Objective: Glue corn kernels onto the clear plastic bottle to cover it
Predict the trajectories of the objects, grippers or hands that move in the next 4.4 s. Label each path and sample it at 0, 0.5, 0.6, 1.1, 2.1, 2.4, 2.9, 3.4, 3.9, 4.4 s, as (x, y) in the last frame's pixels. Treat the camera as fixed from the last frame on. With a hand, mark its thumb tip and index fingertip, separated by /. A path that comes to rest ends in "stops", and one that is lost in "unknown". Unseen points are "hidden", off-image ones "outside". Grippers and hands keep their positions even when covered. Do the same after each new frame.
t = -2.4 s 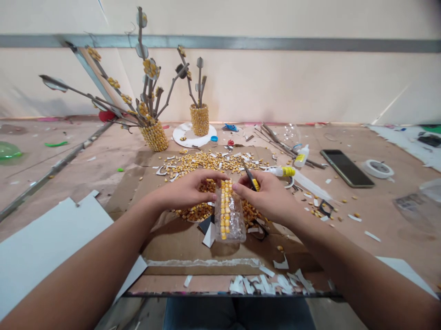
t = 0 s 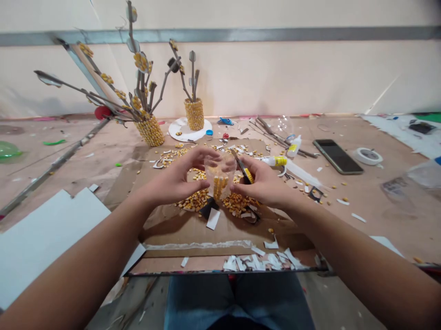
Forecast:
clear plastic bottle piece with rows of corn kernels: (220, 179) (232, 188) (226, 184) (194, 144) (172, 162) stops
yellow and black utility knife: (245, 171) (256, 174) (250, 174) (244, 182) (242, 177) (244, 176) (246, 172) (245, 171) (246, 171) (247, 183)
left hand: (214, 187)/(221, 159) (226, 190)/(232, 161) (221, 187)/(228, 156) (194, 153)/(183, 118) (175, 172)/(175, 134) (172, 157)/(172, 126) (211, 186)/(213, 187) (220, 183)/(217, 185) (225, 178)/(223, 184) (239, 182)/(230, 186)
right hand: (230, 188)/(227, 168) (240, 195)/(231, 177) (236, 191)/(230, 177) (232, 195)/(239, 188) (227, 191)/(235, 175) (234, 183)/(238, 178) (244, 176)/(243, 177) (240, 174)/(242, 178) (236, 174)/(242, 180) (238, 182)/(229, 181)

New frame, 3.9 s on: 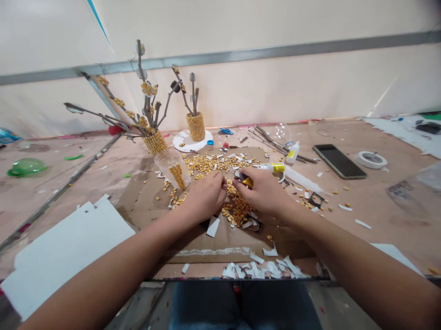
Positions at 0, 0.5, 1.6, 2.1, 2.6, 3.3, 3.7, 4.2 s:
clear plastic bottle piece with rows of corn kernels: (173, 171) (173, 171) (173, 171) (173, 171) (171, 169) (177, 173) (213, 191) (218, 197)
yellow and black utility knife: (244, 179) (244, 191) (236, 189) (249, 196) (255, 183) (251, 184) (249, 188) (247, 183)
left hand: (224, 186)/(224, 191) (235, 190)/(228, 194) (231, 198)/(224, 203) (236, 193)/(230, 200) (166, 176)/(175, 142) (172, 164)/(173, 153) (202, 181)/(201, 161) (209, 186)/(208, 165)
right hand: (234, 182)/(240, 188) (235, 190)/(226, 189) (231, 190)/(246, 198) (236, 195)/(226, 195) (233, 188)/(235, 192) (232, 190)/(233, 193) (228, 192)/(228, 196) (226, 194)/(231, 196)

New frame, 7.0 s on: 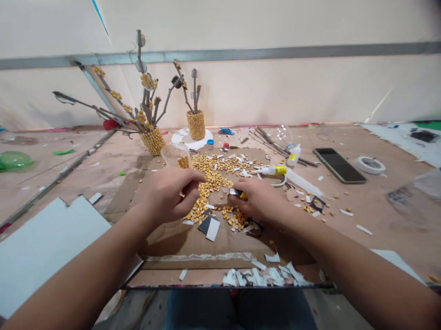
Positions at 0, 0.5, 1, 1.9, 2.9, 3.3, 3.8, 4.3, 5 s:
clear plastic bottle piece with rows of corn kernels: (178, 159) (178, 159) (178, 159) (178, 159) (178, 159) (178, 159) (178, 159) (180, 170) (218, 189)
yellow and black utility knife: (239, 193) (251, 180) (249, 186) (248, 192) (233, 202) (254, 196) (257, 188) (256, 180) (255, 179)
left hand: (195, 184)/(203, 184) (221, 189)/(222, 190) (238, 193)/(234, 195) (231, 191)/(224, 195) (226, 199)/(220, 204) (231, 197)/(223, 203) (207, 181)/(207, 177) (175, 169)/(169, 167) (206, 185)/(199, 186)
right hand: (233, 197)/(236, 201) (234, 186)/(232, 189) (229, 191)/(228, 193) (227, 192)/(238, 203) (227, 208)/(237, 211) (230, 193)/(237, 198) (230, 194)/(234, 198) (231, 190)/(235, 193) (229, 191)/(234, 193)

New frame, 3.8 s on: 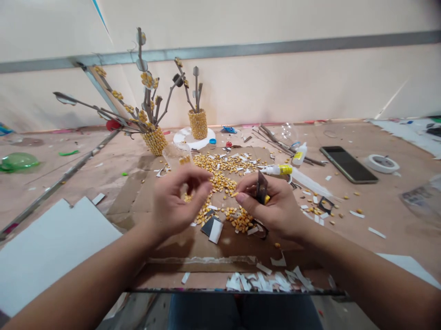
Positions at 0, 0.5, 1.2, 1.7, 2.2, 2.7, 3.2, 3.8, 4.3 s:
clear plastic bottle piece with rows of corn kernels: (179, 159) (182, 170) (221, 191) (222, 190) (225, 191) (226, 192) (177, 165) (178, 173) (178, 174)
yellow and black utility knife: (263, 190) (261, 181) (260, 180) (259, 181) (259, 181) (261, 180) (257, 176) (252, 183) (246, 189)
left hand: (210, 182)/(209, 178) (176, 169)/(171, 167) (208, 186)/(201, 187) (213, 187)/(203, 185) (215, 189)/(206, 187) (216, 190)/(207, 188) (165, 164)/(164, 164) (170, 170)/(169, 165) (175, 170)/(169, 171)
right hand: (234, 195)/(238, 199) (234, 191)/(238, 194) (232, 192)/(238, 194) (233, 190)/(236, 194) (230, 192)/(240, 192) (226, 197)/(243, 188) (253, 179)/(254, 185) (251, 188)/(254, 192) (239, 194)/(246, 197)

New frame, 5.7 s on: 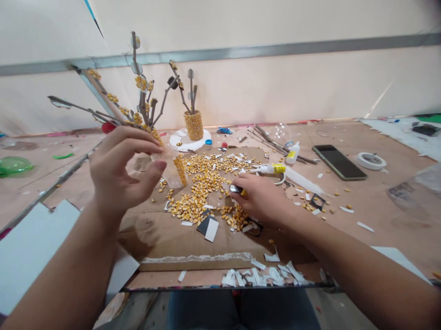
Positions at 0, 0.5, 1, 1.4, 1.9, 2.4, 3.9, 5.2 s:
clear plastic bottle piece with rows of corn kernels: (173, 170) (173, 170) (173, 170) (173, 170) (173, 170) (173, 170) (173, 170) (199, 181)
yellow and black utility knife: (238, 191) (221, 197) (215, 203) (237, 185) (237, 205) (239, 208) (256, 174) (250, 190)
left hand: (168, 162)/(165, 157) (169, 162)/(177, 160) (173, 168)/(180, 167) (195, 175)/(196, 175) (223, 193)/(227, 196) (224, 197)/(228, 199) (226, 197)/(223, 206) (184, 176)/(172, 175)
right hand: (233, 194)/(236, 197) (223, 200)/(221, 199) (221, 200)/(216, 202) (229, 186)/(223, 185) (234, 197)/(218, 194) (232, 198)/(219, 196) (237, 176)/(248, 184) (226, 196)/(224, 199)

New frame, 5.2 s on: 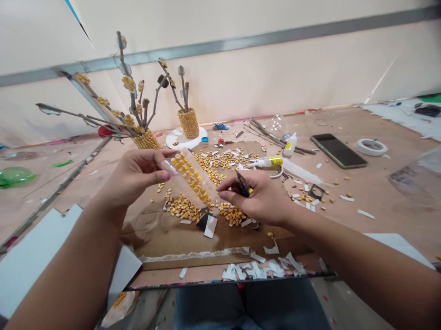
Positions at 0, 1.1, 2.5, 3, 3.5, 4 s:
clear plastic bottle piece with rows of corn kernels: (192, 180) (204, 191) (173, 167) (157, 158) stops
yellow and black utility knife: (244, 185) (242, 186) (249, 169) (254, 158) (231, 166) (229, 170)
left hand: (177, 176)/(165, 175) (190, 186)/(181, 184) (172, 169)/(163, 163) (172, 165)/(172, 158) (181, 174)/(185, 173) (182, 174)/(186, 174)
right hand: (221, 193)/(219, 196) (220, 195)/(225, 199) (230, 170)/(241, 179) (242, 155)/(248, 167) (233, 171)/(229, 168) (229, 174)/(226, 170)

